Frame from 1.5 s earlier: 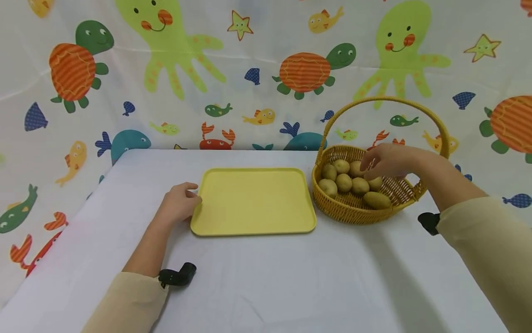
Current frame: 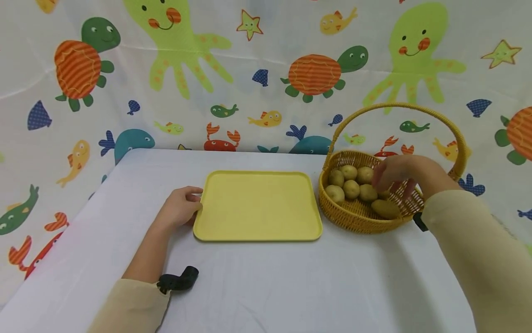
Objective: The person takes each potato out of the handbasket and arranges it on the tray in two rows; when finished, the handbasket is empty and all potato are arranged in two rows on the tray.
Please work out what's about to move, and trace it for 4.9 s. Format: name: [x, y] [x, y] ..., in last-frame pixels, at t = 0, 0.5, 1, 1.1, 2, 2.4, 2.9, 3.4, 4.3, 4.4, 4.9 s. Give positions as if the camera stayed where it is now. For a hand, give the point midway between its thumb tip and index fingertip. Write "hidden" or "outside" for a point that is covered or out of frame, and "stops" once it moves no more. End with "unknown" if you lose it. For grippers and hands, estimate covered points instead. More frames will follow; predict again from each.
long oval potato: [386, 209] [385, 209] [386, 209] [386, 209] [376, 195] [377, 183] [364, 176] [330, 174] [284, 174] [281, 175] [256, 180]
right hand: [374, 189] [372, 202] [376, 205] [377, 207] [368, 193] [366, 180] [353, 171] [321, 169] [274, 171] [271, 172] [244, 179]

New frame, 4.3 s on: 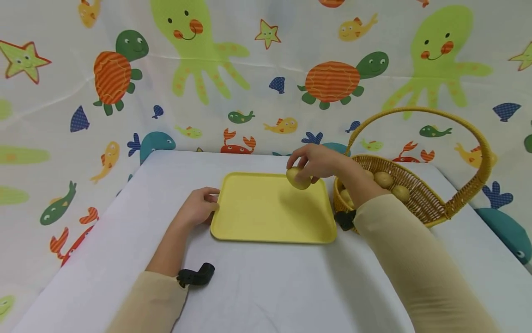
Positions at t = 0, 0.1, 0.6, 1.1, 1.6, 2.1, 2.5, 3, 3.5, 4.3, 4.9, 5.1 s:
long oval potato: [298, 178] [296, 178] [271, 184] [251, 188] [246, 183] stops
right hand: [288, 175] [285, 176] [259, 182] [241, 185] [235, 177] [238, 172] [237, 167] [243, 163] [255, 164] [288, 164] [309, 164] [314, 167]

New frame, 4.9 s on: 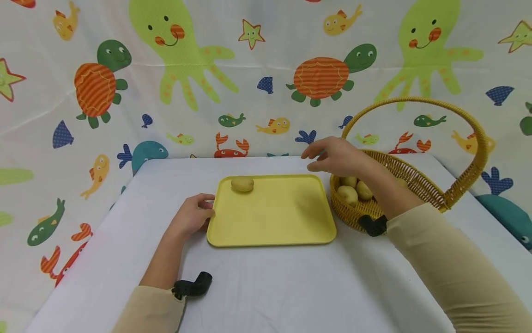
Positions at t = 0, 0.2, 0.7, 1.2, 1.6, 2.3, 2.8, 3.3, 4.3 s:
right hand: [302, 164] [307, 166] [324, 172] [338, 174] [336, 179] [336, 191] [337, 195] [338, 196] [340, 190]

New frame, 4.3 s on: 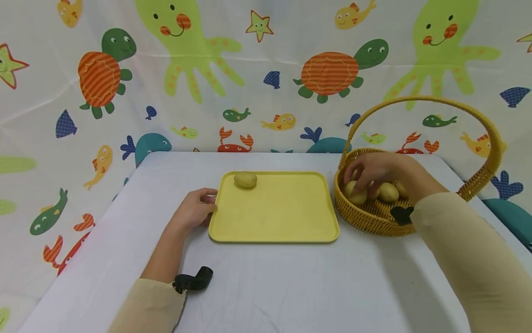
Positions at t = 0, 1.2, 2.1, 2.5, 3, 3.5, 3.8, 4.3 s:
round pale potato: [356, 192] [356, 181] [328, 177] [314, 173] [295, 171] [280, 176] [276, 180] [268, 184]
right hand: [346, 189] [348, 175] [320, 171] [307, 166] [289, 164] [275, 170] [271, 174] [262, 177]

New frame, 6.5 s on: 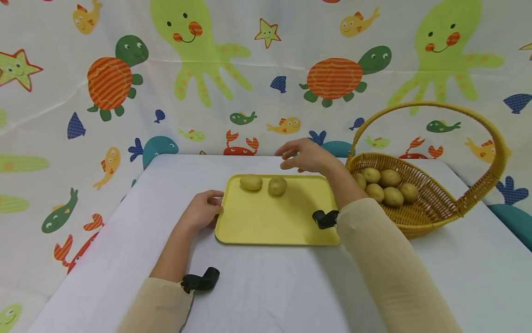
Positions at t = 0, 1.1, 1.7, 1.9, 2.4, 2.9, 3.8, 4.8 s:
right hand: [274, 160] [309, 154] [333, 158] [344, 159] [364, 162] [367, 176] [365, 187] [363, 181]

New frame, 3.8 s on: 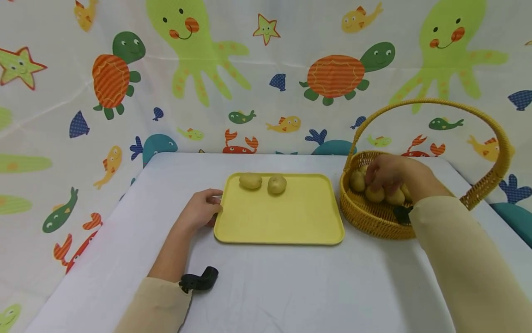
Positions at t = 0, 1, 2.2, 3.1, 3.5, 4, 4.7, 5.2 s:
small round potato: [375, 192] [374, 186] [366, 174] [339, 170] [323, 168] [308, 172] [296, 185] [296, 186]
right hand: [366, 187] [364, 181] [356, 168] [329, 164] [313, 163] [299, 167] [290, 179] [290, 181]

